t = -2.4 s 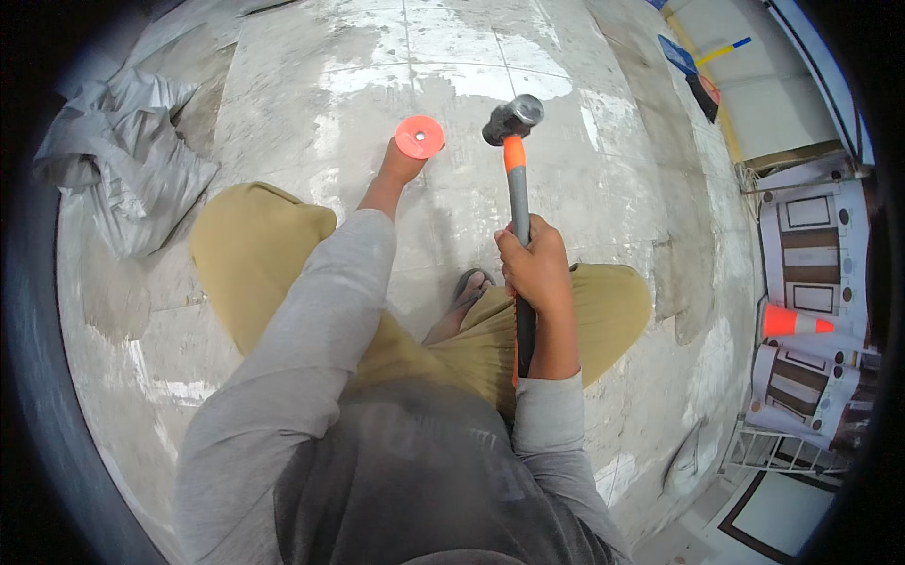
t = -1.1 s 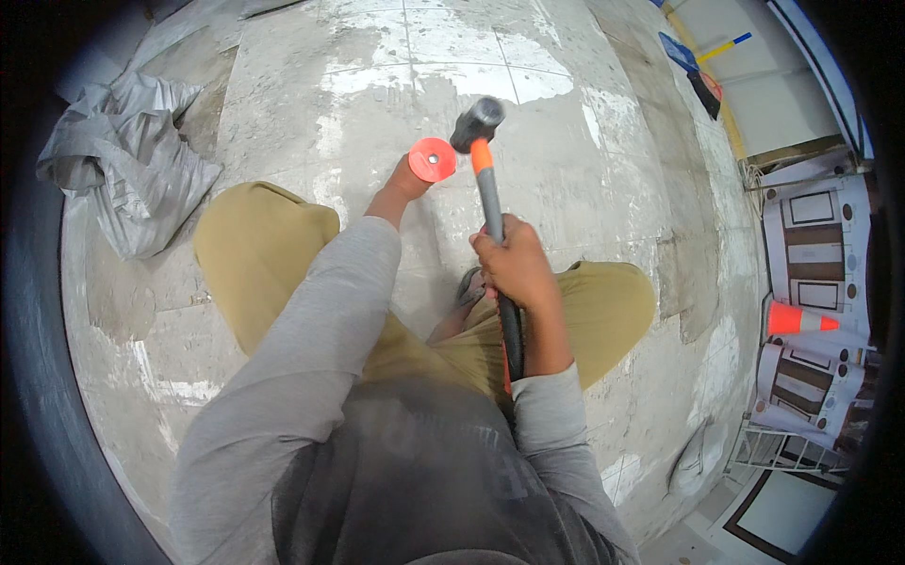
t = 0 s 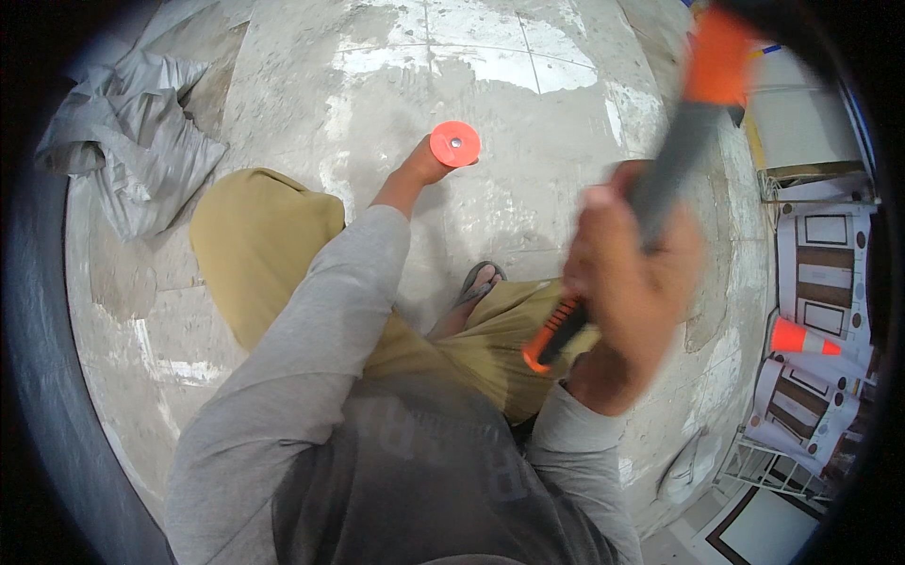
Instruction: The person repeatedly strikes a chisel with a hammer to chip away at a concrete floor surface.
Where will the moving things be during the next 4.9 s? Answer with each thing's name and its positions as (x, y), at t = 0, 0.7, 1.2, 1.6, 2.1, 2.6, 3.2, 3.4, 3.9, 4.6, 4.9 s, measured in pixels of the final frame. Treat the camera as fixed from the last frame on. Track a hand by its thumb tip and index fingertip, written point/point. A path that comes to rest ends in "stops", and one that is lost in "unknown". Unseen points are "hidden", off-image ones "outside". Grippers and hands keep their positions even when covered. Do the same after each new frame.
chisel with orange hand guard: (454, 144) (436, 137) (444, 139) (451, 142) (433, 135) (446, 133) (474, 148) (471, 145) (482, 149) (519, 186) (520, 190)
sledge hammer with grey and orange handle: (665, 177) (609, 185) (572, 188) (651, 194) (500, 236) (521, 234) (651, 188) (515, 223) (610, 202) (573, 232) (569, 233)
left hand: (473, 161)/(464, 143) (450, 146)/(444, 136) (468, 150)/(457, 136) (469, 155)/(461, 144) (457, 143)/(448, 131) (463, 148)/(454, 132) (485, 166)/(475, 150) (488, 164)/(477, 147) (486, 171)/(481, 152) (516, 193)/(511, 187) (517, 196)/(513, 192)
right hand: (596, 196)/(596, 203) (563, 218)/(570, 223) (537, 221)/(544, 228) (589, 229)/(594, 230) (485, 255)/(491, 262) (504, 249)/(506, 256) (615, 184)/(611, 192) (501, 234)/(503, 245) (579, 208)/(574, 216) (562, 224)/(563, 237) (557, 230)/(559, 243)

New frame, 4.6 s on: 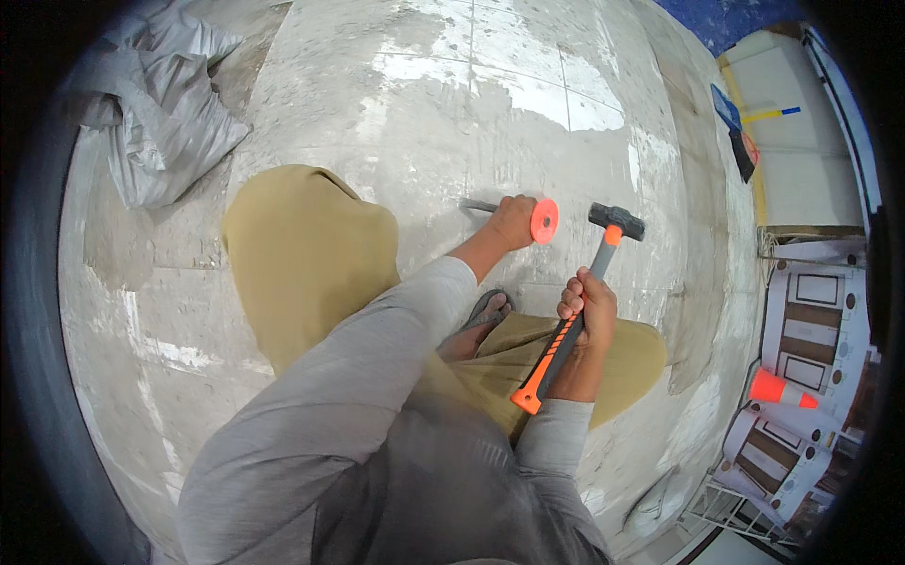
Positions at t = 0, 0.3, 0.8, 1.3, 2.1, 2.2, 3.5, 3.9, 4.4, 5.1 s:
chisel with orange hand guard: (542, 220) (542, 225) (535, 199) (484, 154) (445, 130) (447, 134) (546, 3) (592, 40) (575, 50) (489, 67)
sledge hammer with grey and orange handle: (594, 277) (591, 278) (615, 272) (542, 272) (447, 301) (447, 301) (441, 301) (430, 298) (435, 289) (451, 310)
left hand: (538, 227)/(534, 220) (539, 230)/(535, 225) (532, 208)/(529, 199) (493, 159)/(488, 153) (467, 139)/(456, 127) (467, 141)/(456, 130) (553, 52)/(543, 27) (587, 90)/(574, 55) (568, 94)/(558, 68) (494, 89)/(486, 73)
right hand: (586, 268)/(584, 280) (580, 274)/(580, 286) (586, 270)/(585, 274) (528, 269)/(528, 274) (442, 304)/(441, 294) (442, 304)/(440, 294) (435, 283)/(431, 274) (429, 279)/(425, 272) (433, 276)/(430, 266) (435, 302)/(436, 297)

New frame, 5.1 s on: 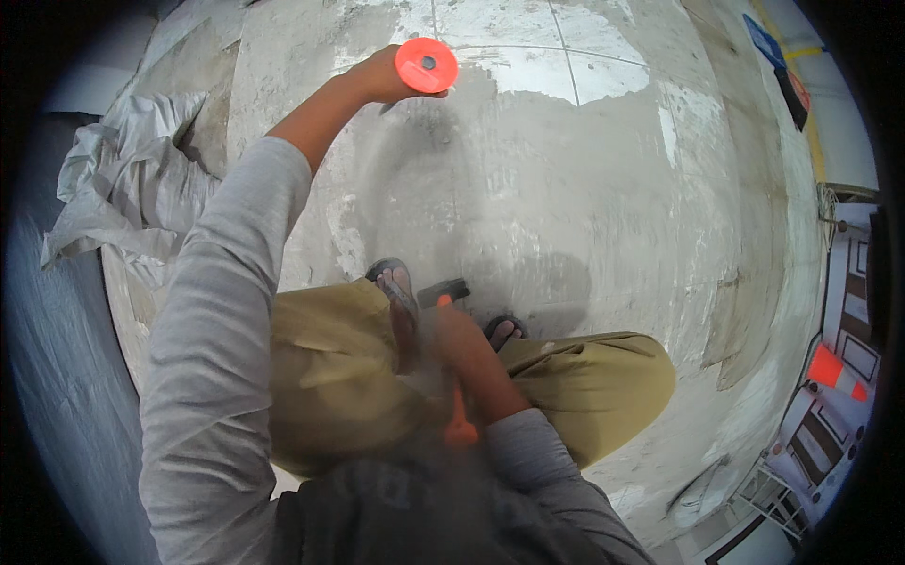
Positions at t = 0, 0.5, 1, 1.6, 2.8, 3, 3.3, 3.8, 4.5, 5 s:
chisel with orange hand guard: (426, 66) (400, 58) (436, 101) (426, 73) (473, 119) (475, 117) (480, 115) (475, 116) (467, 110) (477, 118)
sledge hammer with grey and orange handle: (451, 346) (458, 343) (466, 346) (475, 346) (493, 324) (493, 322) (504, 304) (528, 198) (561, 248) (775, 314)
left hand: (438, 95)/(428, 73) (430, 73)/(424, 65) (463, 114)/(457, 96) (452, 92)/(441, 86) (481, 140)/(486, 122) (482, 142)/(486, 122) (487, 141)/(495, 121) (484, 148)/(493, 130) (479, 133)/(484, 118) (488, 144)/(492, 126)
right hand: (432, 341)/(436, 333) (437, 339)/(440, 329) (455, 345)/(464, 323) (462, 353)/(478, 336) (480, 327)/(481, 336) (477, 327)/(480, 336) (491, 317)/(492, 320) (509, 225)/(523, 226) (535, 279)/(542, 285) (666, 290)/(673, 283)

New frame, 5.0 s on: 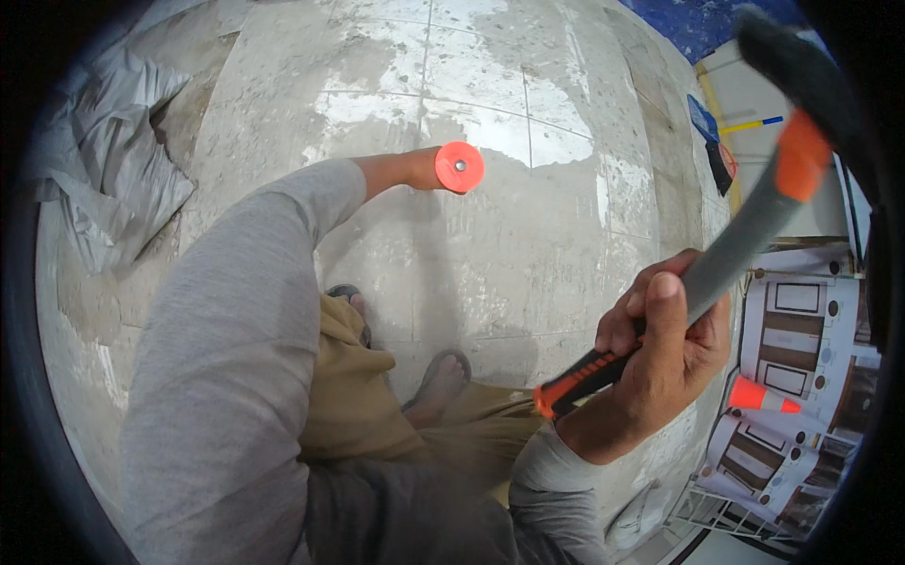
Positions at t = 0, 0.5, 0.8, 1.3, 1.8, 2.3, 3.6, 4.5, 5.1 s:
chisel with orange hand guard: (458, 167) (464, 179) (470, 170) (470, 173) (470, 153) (465, 170) (462, 169) (462, 191) (469, 177)
sledge hammer with grey and orange handle: (714, 275) (511, 284) (567, 280) (631, 245) (575, 281) (770, 325) (570, 295) (498, 279) (570, 300)
left hand: (464, 190)/(468, 176) (469, 201)/(474, 186) (473, 193)/(477, 176) (471, 197)/(474, 181) (473, 183)/(477, 166) (466, 197)/(468, 180) (467, 196)/(471, 178) (460, 219)/(464, 207) (468, 204)/(470, 187)
right hand: (659, 270)/(658, 271) (495, 303)/(497, 310) (542, 304)/(543, 310) (571, 255)/(577, 256) (551, 301)/(551, 307) (750, 314)/(732, 310) (545, 316)/(545, 322) (496, 301)/(498, 306) (540, 320)/(542, 327)

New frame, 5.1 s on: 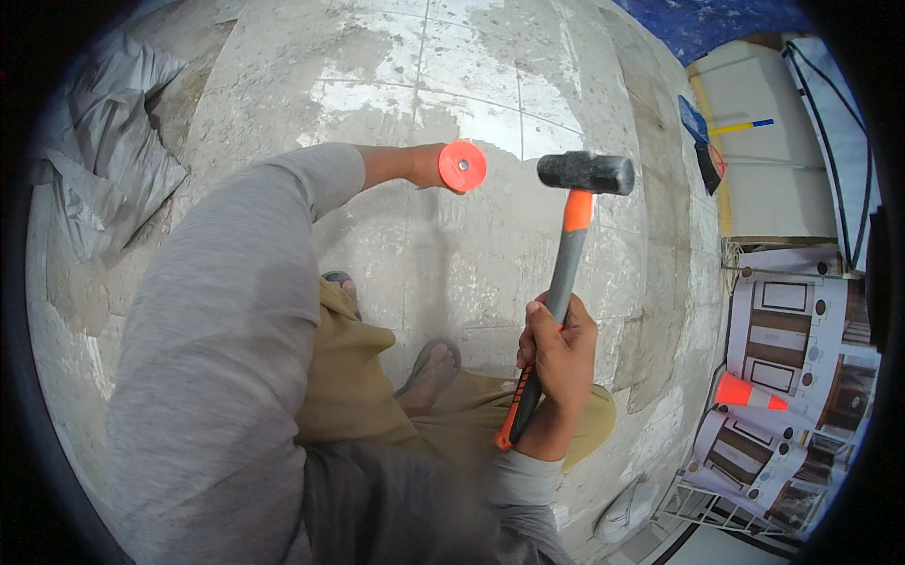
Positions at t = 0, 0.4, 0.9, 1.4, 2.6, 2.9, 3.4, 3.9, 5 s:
chisel with orange hand guard: (461, 167) (458, 172) (444, 175) (457, 183) (464, 183) (469, 191) (469, 178) (485, 124) (489, 235)
sledge hammer with grey and orange handle: (563, 282) (724, 298) (501, 278) (605, 284) (633, 298) (742, 326) (540, 303) (478, 307) (457, 325)
left hand: (459, 192)/(462, 177) (458, 197)/(458, 181) (443, 192)/(451, 179) (461, 209)/(464, 192) (464, 208)/(471, 188) (461, 216)/(466, 199) (463, 203)/(471, 185) (492, 156)/(491, 131) (490, 240)/(489, 228)
right hand: (534, 302)/(535, 310) (689, 297)/(682, 299) (486, 296)/(488, 302) (578, 310)/(578, 312) (598, 318)/(599, 320) (691, 298)/(686, 304) (518, 317)/(519, 326) (463, 313)/(464, 320) (445, 333)/(447, 340)

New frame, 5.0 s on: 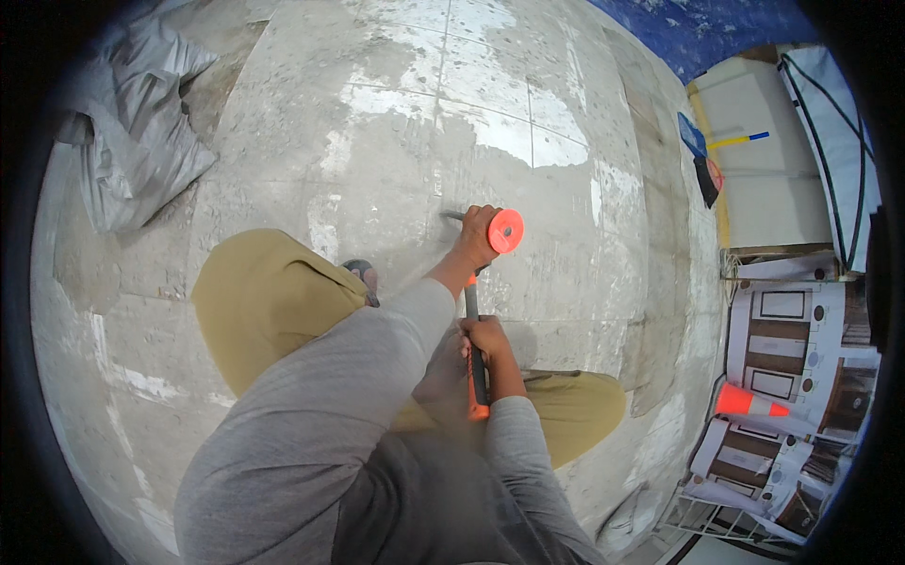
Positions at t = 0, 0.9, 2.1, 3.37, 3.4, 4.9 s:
chisel with orange hand guard: (503, 230) (489, 214) (491, 213) (490, 218) (500, 222) (503, 224)
sledge hammer with grey and orange handle: (472, 314) (707, 300) (715, 292) (529, 309) (543, 310) (563, 304)
left hand: (504, 235)/(503, 224) (492, 214)/(490, 204) (494, 214)/(491, 201) (496, 220)/(494, 209) (499, 221)/(498, 212) (502, 224)/(503, 215)
right hand: (460, 321)/(462, 329) (659, 279)/(653, 286) (676, 277)/(673, 281) (517, 317)/(518, 326) (523, 319)/(524, 328) (544, 320)/(545, 329)

